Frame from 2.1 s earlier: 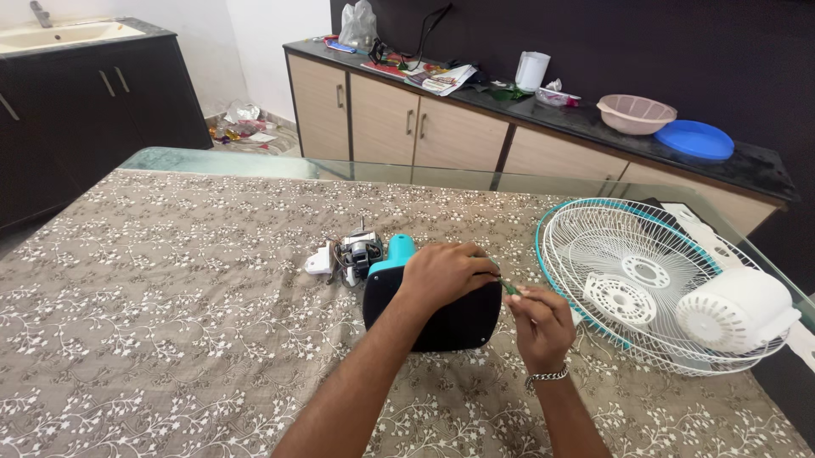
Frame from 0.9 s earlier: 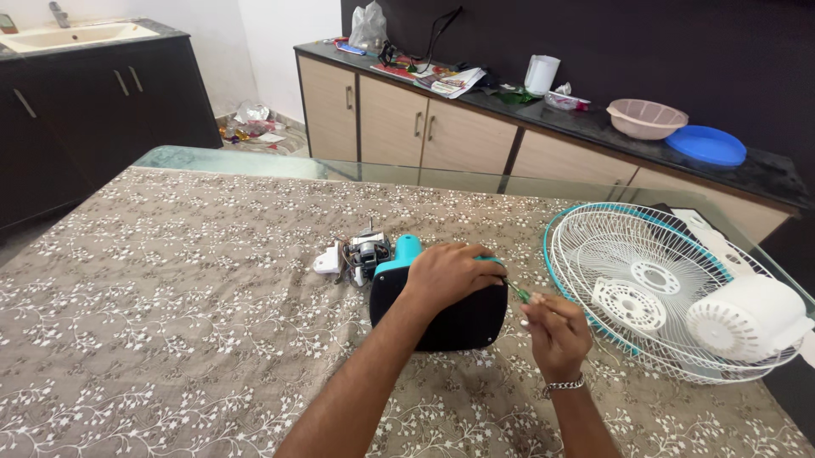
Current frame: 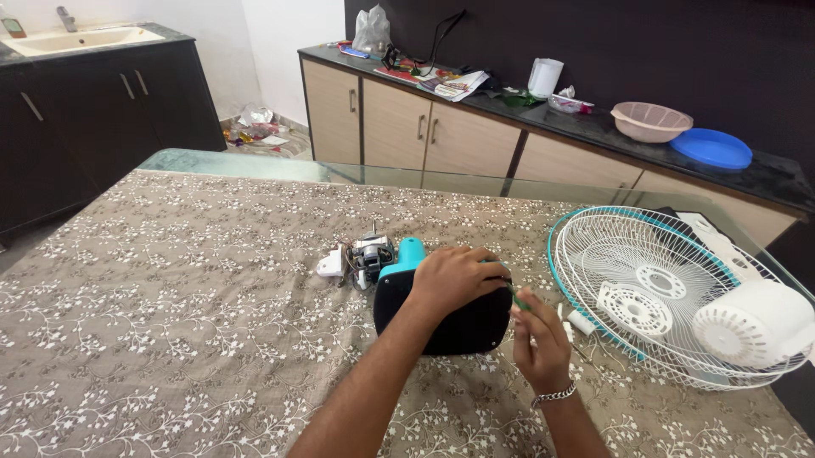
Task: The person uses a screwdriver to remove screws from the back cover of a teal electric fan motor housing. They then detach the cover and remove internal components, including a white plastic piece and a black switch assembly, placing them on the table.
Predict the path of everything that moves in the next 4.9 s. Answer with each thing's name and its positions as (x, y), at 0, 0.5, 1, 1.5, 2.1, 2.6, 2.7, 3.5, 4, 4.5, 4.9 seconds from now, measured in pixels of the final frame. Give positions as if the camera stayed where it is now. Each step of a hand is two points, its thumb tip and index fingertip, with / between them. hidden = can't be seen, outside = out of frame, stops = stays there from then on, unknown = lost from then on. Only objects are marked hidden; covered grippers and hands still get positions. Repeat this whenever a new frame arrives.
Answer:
green screwdriver: (521, 303) (525, 302) (518, 305) (516, 297) (523, 304) (522, 309) (520, 308) (523, 304) (523, 305) (543, 309) (504, 318)
right hand: (519, 318)/(519, 310) (510, 322)/(522, 311) (507, 321)/(515, 317) (517, 317)/(522, 312) (520, 322)/(521, 312) (507, 324)/(510, 318) (509, 321)/(512, 320) (518, 316)/(520, 313) (520, 317)/(530, 305) (547, 303)/(563, 285) (493, 319)/(498, 300)

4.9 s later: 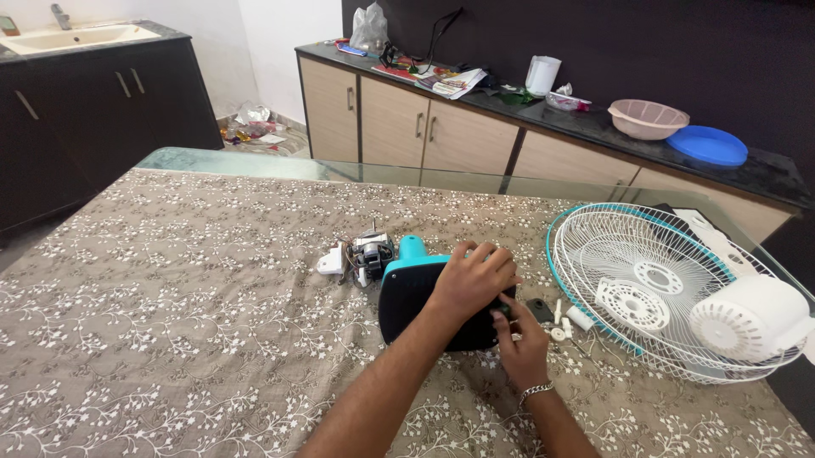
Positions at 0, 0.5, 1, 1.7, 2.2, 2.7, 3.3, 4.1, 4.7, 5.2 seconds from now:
green screwdriver: (507, 313) (475, 323) (462, 335) (461, 332) (440, 333) (399, 319) (398, 309) (390, 306) (400, 304) (398, 294)
left hand: (516, 279)/(503, 269) (479, 300)/(475, 290) (336, 365)/(340, 362) (408, 299)/(383, 257) (414, 285)/(393, 260) (395, 287)/(386, 267) (392, 284)/(391, 275) stops
right hand: (496, 314)/(501, 295) (466, 326)/(478, 311) (451, 342)/(458, 328) (458, 340)/(453, 326) (427, 349)/(434, 334) (385, 319)/(390, 309) (403, 322)/(389, 316) (395, 315)/(389, 305) (399, 324)/(379, 312) (399, 312)/(392, 296)

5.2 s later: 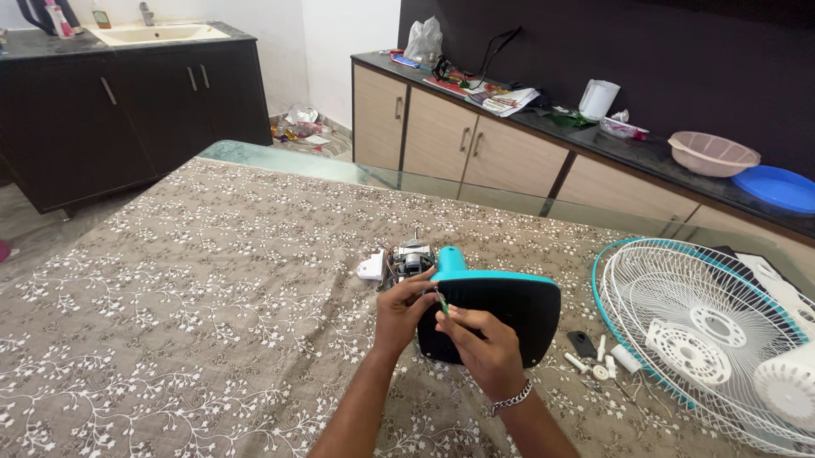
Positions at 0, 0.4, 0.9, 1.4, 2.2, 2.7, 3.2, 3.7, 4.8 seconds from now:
right hand: (442, 325)/(439, 309) (436, 335)/(430, 324) (446, 331)/(430, 322) (435, 332)/(435, 320) (431, 332)/(432, 314) (439, 323)/(438, 304) (437, 331)/(427, 315) (441, 331)/(429, 317) (442, 341)/(429, 324)

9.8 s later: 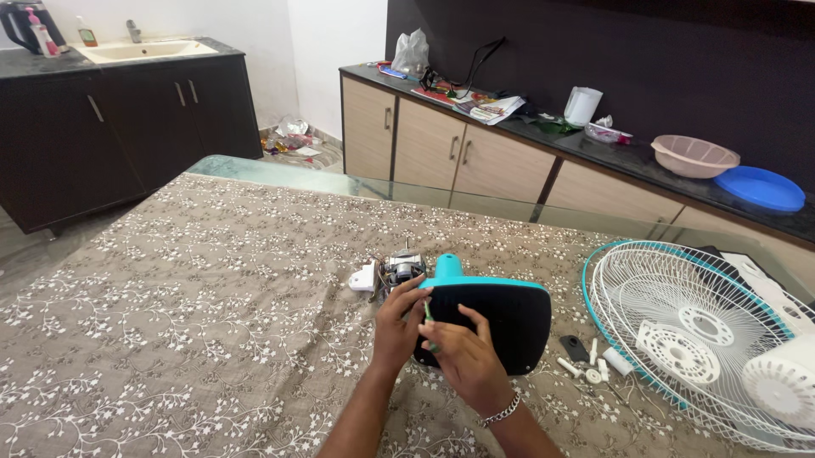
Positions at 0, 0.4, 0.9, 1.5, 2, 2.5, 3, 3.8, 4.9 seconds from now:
teal fan base with black cover: (483, 322) (482, 323) (480, 322) (480, 323) (484, 320) (498, 299) (485, 278) (483, 275) (487, 282)
green screwdriver: (429, 319) (463, 321) (455, 328) (458, 335) (483, 335) (492, 343) (489, 341) (484, 346) (468, 355)
small silver screw: hidden hidden (429, 366) (429, 366) (429, 366) (429, 366) (429, 366) (429, 366) (449, 339)
left hand: (424, 301)/(429, 288) (431, 300)/(420, 297) (372, 328)/(365, 327) (366, 353)/(362, 353) (446, 333)/(432, 320) (451, 313)/(448, 311) (444, 310)/(443, 306) (443, 309)/(441, 303) (447, 311)/(446, 308)
right hand: (427, 348)/(426, 330) (455, 322)/(464, 306) (445, 320)/(444, 297) (448, 332)/(452, 302) (495, 321)/(468, 318) (508, 327)/(484, 332) (483, 341)/(481, 332) (475, 349)/(483, 339) (459, 357)/(462, 344)

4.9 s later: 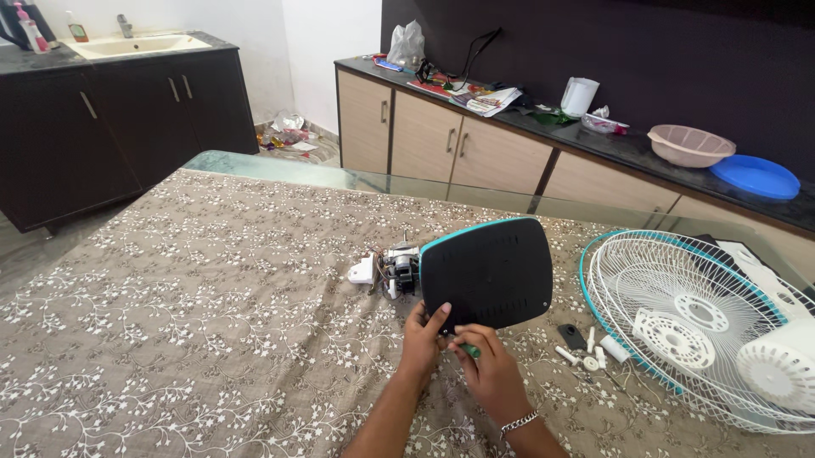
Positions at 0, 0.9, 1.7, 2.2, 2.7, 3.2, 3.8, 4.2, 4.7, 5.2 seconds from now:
right hand: (458, 350)/(461, 337) (456, 363)/(451, 353) (465, 368)/(458, 355) (459, 367)/(452, 357) (456, 369)/(447, 357) (460, 363)/(459, 345) (458, 376)/(452, 362) (459, 377)/(453, 362) (453, 378)/(450, 367) (458, 372)/(455, 358)

